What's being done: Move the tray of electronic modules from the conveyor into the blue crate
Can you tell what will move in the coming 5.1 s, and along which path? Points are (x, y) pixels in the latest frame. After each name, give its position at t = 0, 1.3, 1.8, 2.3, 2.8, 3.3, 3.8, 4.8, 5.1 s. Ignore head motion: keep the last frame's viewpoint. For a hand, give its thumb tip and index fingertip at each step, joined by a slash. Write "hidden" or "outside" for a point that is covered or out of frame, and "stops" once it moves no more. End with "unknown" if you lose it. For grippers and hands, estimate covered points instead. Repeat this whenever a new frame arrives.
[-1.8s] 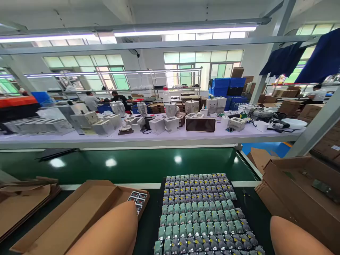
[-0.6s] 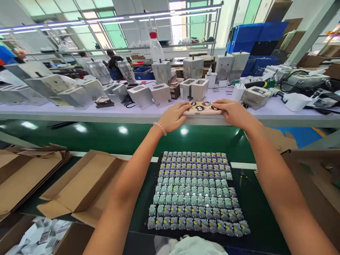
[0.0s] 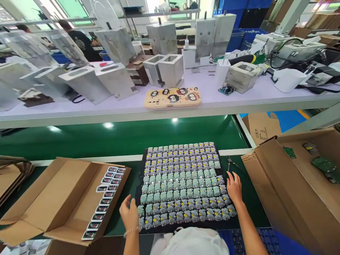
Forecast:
white charger casing: (101, 188) (101, 188) (101, 188) (101, 188) (101, 188) (101, 188) (98, 184) (240, 191) (249, 198)
left hand: (132, 195)/(132, 192) (137, 205)/(139, 203) (135, 208)/(141, 203) (134, 214)/(138, 211) (135, 214)/(140, 213) (125, 206)/(129, 205) (100, 178)/(104, 181) (150, 216)/(152, 203) (144, 220)/(146, 211)

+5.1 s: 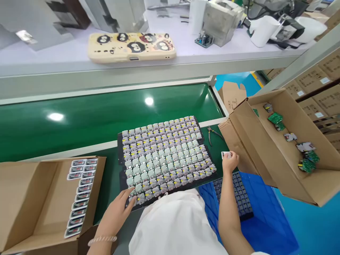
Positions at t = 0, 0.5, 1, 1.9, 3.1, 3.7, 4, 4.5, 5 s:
white charger casing: (226, 155) (225, 153) (225, 153) (225, 153) (225, 154) (232, 152) (227, 153) (237, 152) (225, 148)
left hand: (137, 196)/(137, 188) (147, 195)/(148, 188) (133, 206)/(122, 197) (141, 201)/(123, 193) (141, 202)/(127, 191) (141, 200)/(129, 190) (141, 200)/(129, 190) (117, 205)/(98, 202) (139, 192)/(139, 188)
right hand: (226, 153)/(227, 150) (211, 173)/(211, 164) (209, 172)/(210, 163) (213, 171)/(211, 165) (221, 161)/(221, 153) (228, 154)/(240, 150) (224, 150)/(232, 148) (226, 149)/(236, 146) (224, 148)/(231, 145)

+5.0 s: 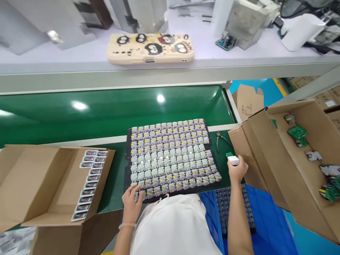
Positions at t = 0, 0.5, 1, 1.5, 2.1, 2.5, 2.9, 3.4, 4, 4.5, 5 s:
white charger casing: (233, 161) (166, 185) (112, 202) hidden hidden hidden hidden hidden hidden hidden hidden
small green circuit module: (229, 154) (229, 154) (226, 161) (223, 165) (210, 147) (212, 144) (209, 146) (207, 145) (210, 146) hidden hidden
left hand: (141, 191)/(141, 187) (174, 186)/(175, 178) (120, 196)/(120, 196) (4, 239)/outside (107, 185)/(96, 177) (117, 190)/(115, 184) (126, 184)/(125, 179) (132, 185)/(131, 182) (132, 184)/(132, 181) (132, 186)/(131, 183) (132, 181)/(129, 175)
right hand: (232, 160)/(241, 158) (177, 191)/(179, 175) unknown

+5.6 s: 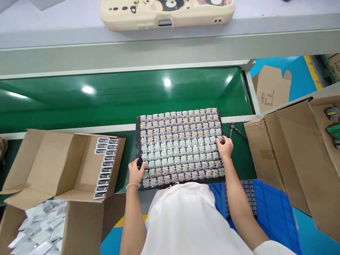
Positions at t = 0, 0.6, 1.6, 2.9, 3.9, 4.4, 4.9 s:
black tray of electronic modules: (181, 148) (182, 148) (188, 146) (186, 153) (187, 221) (213, 252) (241, 242)
green and grey circuit module: hidden hidden (216, 110) (217, 115) outside outside hidden
left hand: (144, 163)/(139, 158) (137, 147)/(132, 148) (142, 144)/(140, 148) (143, 149)/(143, 146) (180, 180)/(179, 176) (232, 224)/(226, 214) (265, 212)/(255, 199)
right hand: (218, 139)/(222, 136) (223, 139)/(224, 137) (225, 142)/(223, 142) (225, 138)/(221, 139) outside outside outside

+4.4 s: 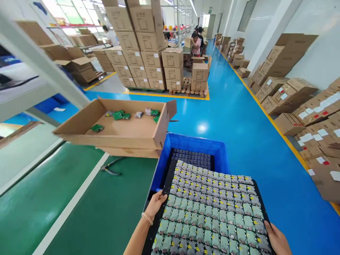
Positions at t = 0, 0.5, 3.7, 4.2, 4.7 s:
black tray of electronic modules: (210, 216) (206, 175) (192, 171) (191, 169) (191, 168)
left hand: (169, 195)/(169, 196) (174, 158)/(170, 160) (168, 161)/(166, 162) (172, 164)/(170, 165) (171, 163)/(168, 164)
right hand: (262, 214)/(263, 218) (244, 171)/(243, 176) unknown

